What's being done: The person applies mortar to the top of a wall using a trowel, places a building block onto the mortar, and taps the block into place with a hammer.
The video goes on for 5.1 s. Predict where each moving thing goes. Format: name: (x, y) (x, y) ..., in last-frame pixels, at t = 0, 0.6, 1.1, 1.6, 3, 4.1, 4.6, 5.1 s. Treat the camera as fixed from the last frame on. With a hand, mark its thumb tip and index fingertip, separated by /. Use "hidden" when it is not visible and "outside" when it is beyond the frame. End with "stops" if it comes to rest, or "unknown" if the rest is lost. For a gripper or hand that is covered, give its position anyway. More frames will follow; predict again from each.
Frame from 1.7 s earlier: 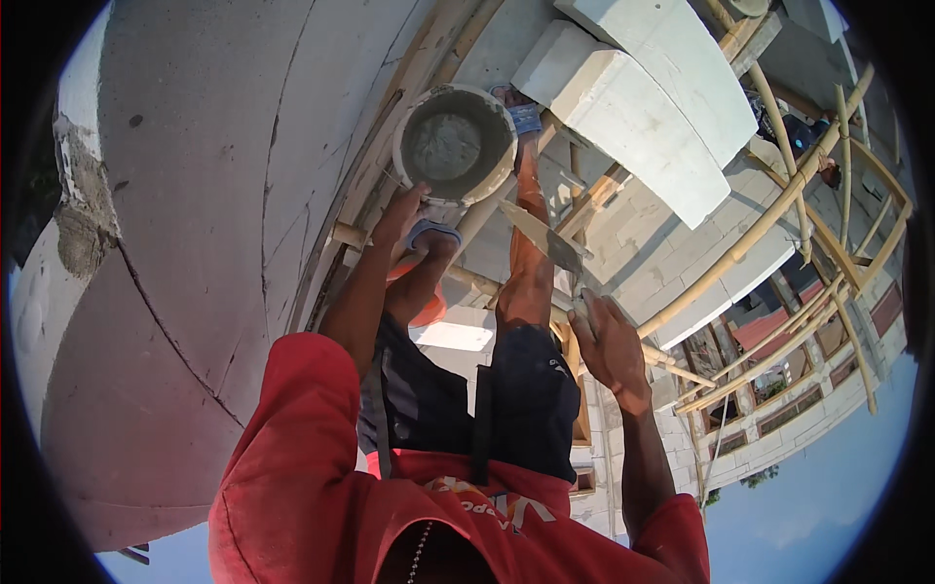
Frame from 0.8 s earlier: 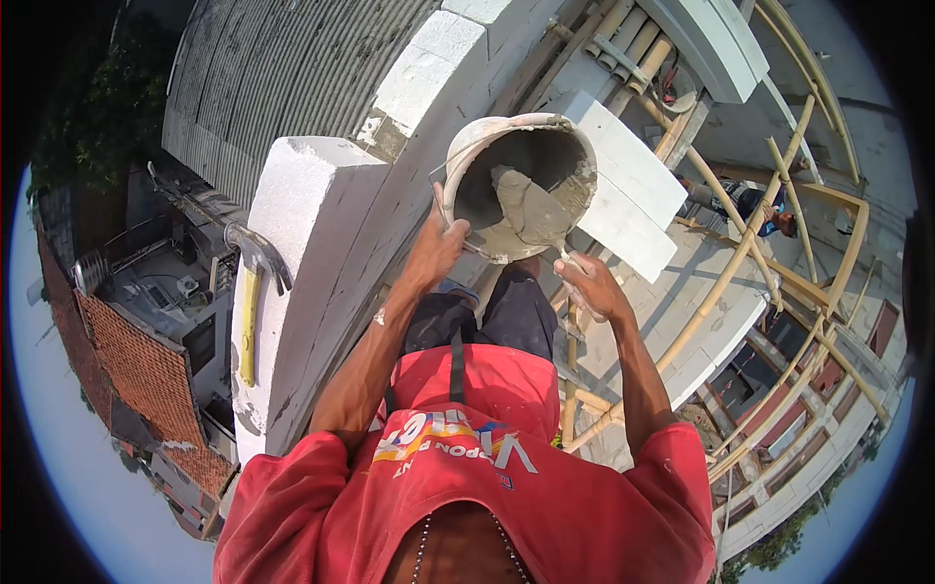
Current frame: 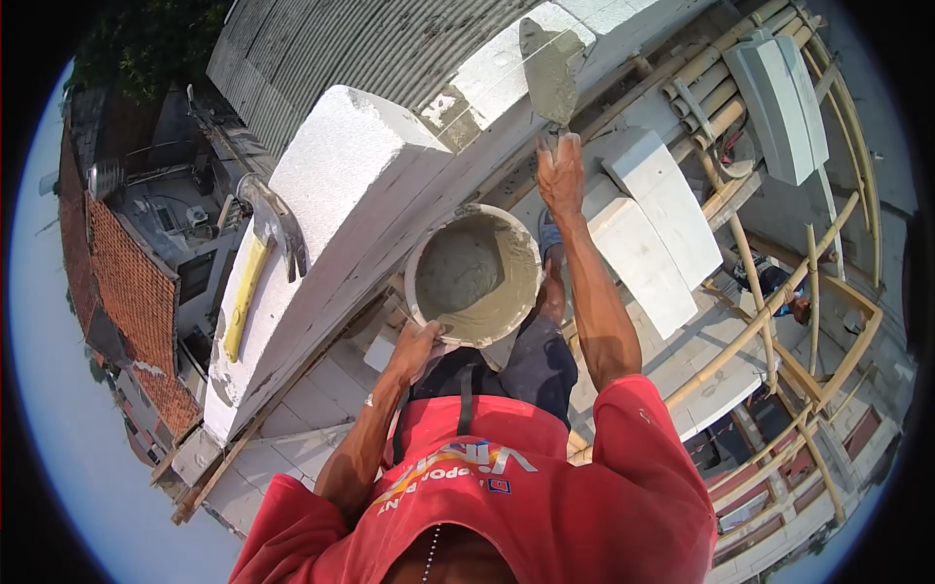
white mortar bucket: (472, 274) (512, 264) (562, 226) (576, 174) (589, 188) (551, 200) (581, 181) (605, 168)
wooden-handled trowel: (552, 91) (545, 286) (570, 253) (651, 134) (590, 219) (638, 104) (623, 220) (617, 196)
left hand: (440, 326)/(448, 320) (471, 307)/(459, 287) (501, 257)/(467, 204) (531, 220)/(531, 217) (531, 222)/(492, 169) (517, 242)/(517, 243) (546, 227)/(506, 179) (552, 200)/(517, 156)
right hand: (544, 152)/(554, 135) (563, 341)/(571, 329) (586, 293)/(591, 312) (662, 199)/(643, 199) (606, 254)/(613, 275) (641, 156)/(650, 150) (626, 240)/(634, 247) (635, 245)/(640, 266)

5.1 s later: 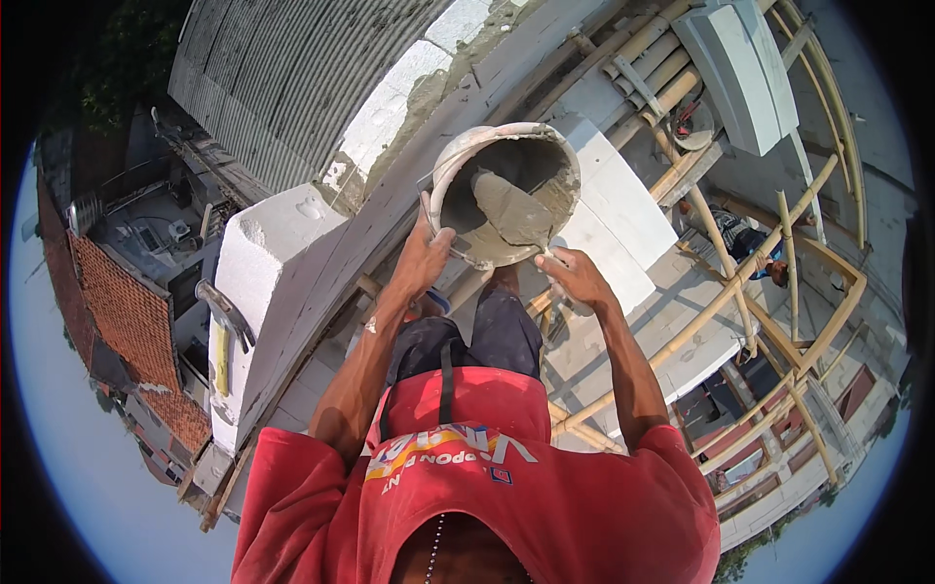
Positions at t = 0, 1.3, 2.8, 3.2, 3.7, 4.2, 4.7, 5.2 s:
white mortar bucket: (504, 193) (478, 222) (459, 235) (486, 213) (513, 189) (471, 218) (473, 227) (496, 202)
wooden-handled trowel: (520, 216) (562, 68) (523, 265) (526, 278) (535, 227) (442, 111) (466, 35) (612, 36)
left hand: (450, 236)/(420, 194) (451, 281)/(460, 271) (440, 279)/(400, 248) (451, 270)/(408, 213) (459, 230)/(418, 192) (440, 269)/(427, 244) (445, 278)/(431, 252) (463, 247)/(424, 225)
right hand: (537, 264)/(549, 279) (565, 124)/(576, 123) (547, 312)/(559, 309) (509, 283)/(522, 286) (568, 279)/(554, 279) (501, 173)/(496, 139) (529, 79)/(521, 49) (610, 99)/(626, 82)

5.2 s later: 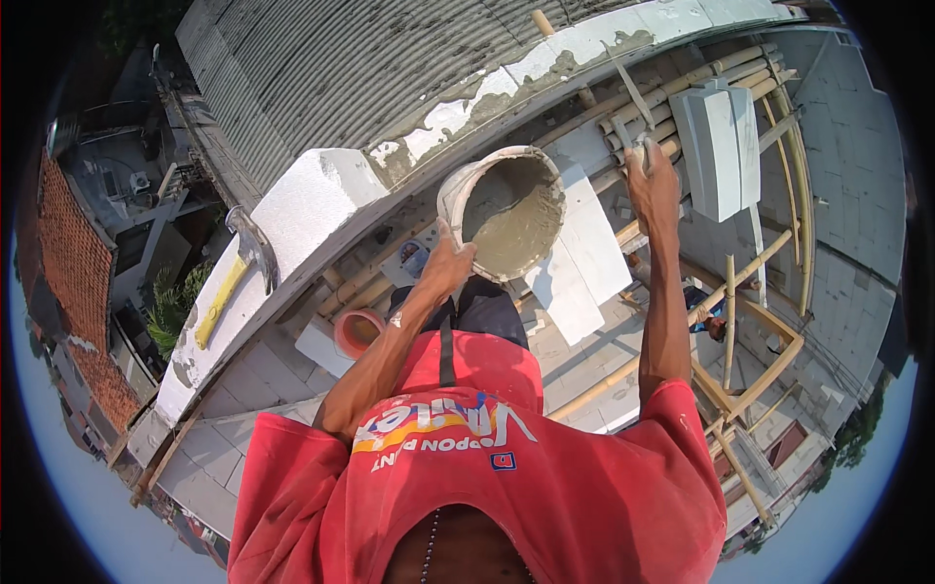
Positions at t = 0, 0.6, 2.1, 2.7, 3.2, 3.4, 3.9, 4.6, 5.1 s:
white mortar bucket: (503, 213) (535, 204) (493, 216) (515, 201) (548, 188) (547, 188) (524, 190) (504, 211) (504, 213)
wooden-handled trowel: (637, 105) (536, 240) (573, 46) (636, 158) (549, 227) (567, 216) (633, 82) (632, 12) (584, 232)
left hand: (469, 246)/(431, 221) (490, 241)/(458, 187) (462, 257)/(441, 236) (489, 235)/(448, 209) (501, 224)/(469, 170) (493, 218)/(469, 182) (489, 226)/(476, 213) (470, 250)/(462, 237) (476, 250)/(438, 214)
right hand: (623, 151)/(636, 141) (542, 266)/(549, 280) (607, 91)/(608, 81) (642, 208)/(643, 216) (559, 247)/(559, 263) (581, 261)/(572, 278) (643, 137)/(645, 133) (648, 49)/(651, 46) (606, 268)/(611, 284)

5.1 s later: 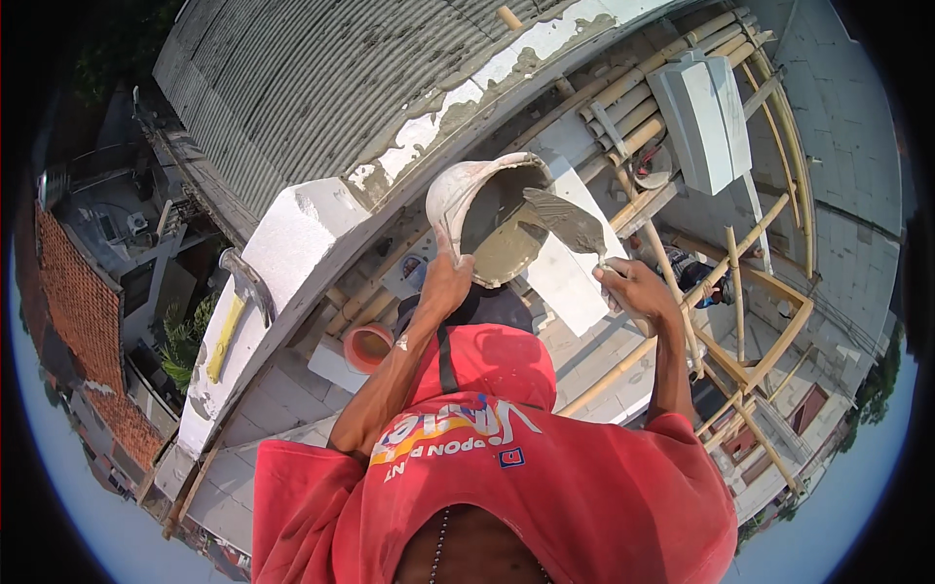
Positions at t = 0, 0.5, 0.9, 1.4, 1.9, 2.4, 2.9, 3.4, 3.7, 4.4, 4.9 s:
white mortar bucket: (491, 218) (500, 231) (487, 231) (419, 273) (410, 279) (420, 280) (447, 281) (436, 270) (414, 282) (428, 267) (433, 287)
wooden-handled trowel: (571, 228) (487, 258) (501, 256) (376, 179) (392, 204) (417, 273) (456, 300) (455, 289) (389, 209) (365, 246) (318, 298)
left hand: (466, 258)/(427, 226) (447, 269)/(419, 212) (438, 264)/(441, 260) (392, 300)/(399, 302) (384, 309)/(390, 313) (392, 311)/(396, 312) (407, 317)/(384, 276) (396, 306)/(402, 293) (385, 311)/(389, 305) (395, 313)/(402, 300) (388, 329)/(399, 315)
right hand: (597, 262)/(604, 277) (494, 292)/(508, 305) (515, 306)/(511, 312) (396, 251)/(400, 239) (399, 266)/(404, 251) (440, 332)/(447, 307) (461, 325)/(469, 321) (481, 342)/(464, 336) (410, 272)/(411, 262) (375, 333)/(389, 301) (325, 354)/(309, 329)

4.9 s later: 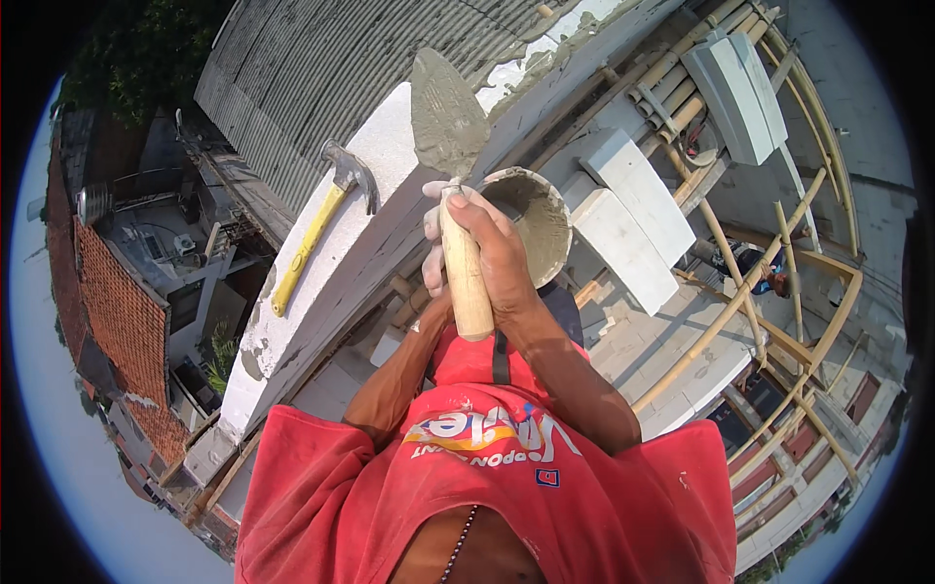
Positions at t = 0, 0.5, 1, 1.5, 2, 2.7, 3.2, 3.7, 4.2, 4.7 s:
white mortar bucket: (526, 226) (517, 233) (574, 216) (651, 145) (685, 97) hidden hidden hidden hidden hidden
wooden-handled trowel: (451, 146) (435, 216) (607, 238) (664, 172) (693, 113) hidden hidden hidden hidden hidden
left hand: (480, 271)/(489, 260) (479, 273)/(488, 263) (503, 250)/(510, 254) (574, 164)/(578, 171) (643, 94)/(643, 98) (649, 86)/(643, 86) (578, 190)/(559, 190) (579, 208)/(553, 205) (573, 201)/(554, 194) (582, 234)/(613, 226)
right hand: (456, 200)/(428, 197) (442, 239)/(399, 243) (580, 250)/(545, 271) (626, 312)/(601, 319) (587, 322)/(570, 324) (604, 289)/(591, 293) (660, 311)/(653, 323) (652, 316)/(648, 331) (656, 282)/(668, 282) (641, 291)/(649, 263)

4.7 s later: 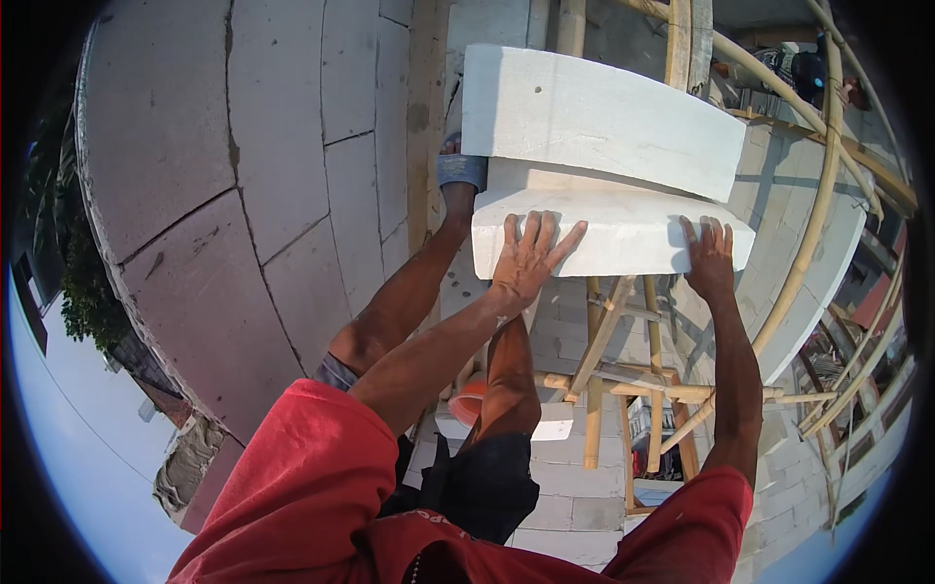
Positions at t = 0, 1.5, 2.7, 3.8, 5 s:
white building block: (614, 234) hidden (93, 339) (68, 350) (57, 417)

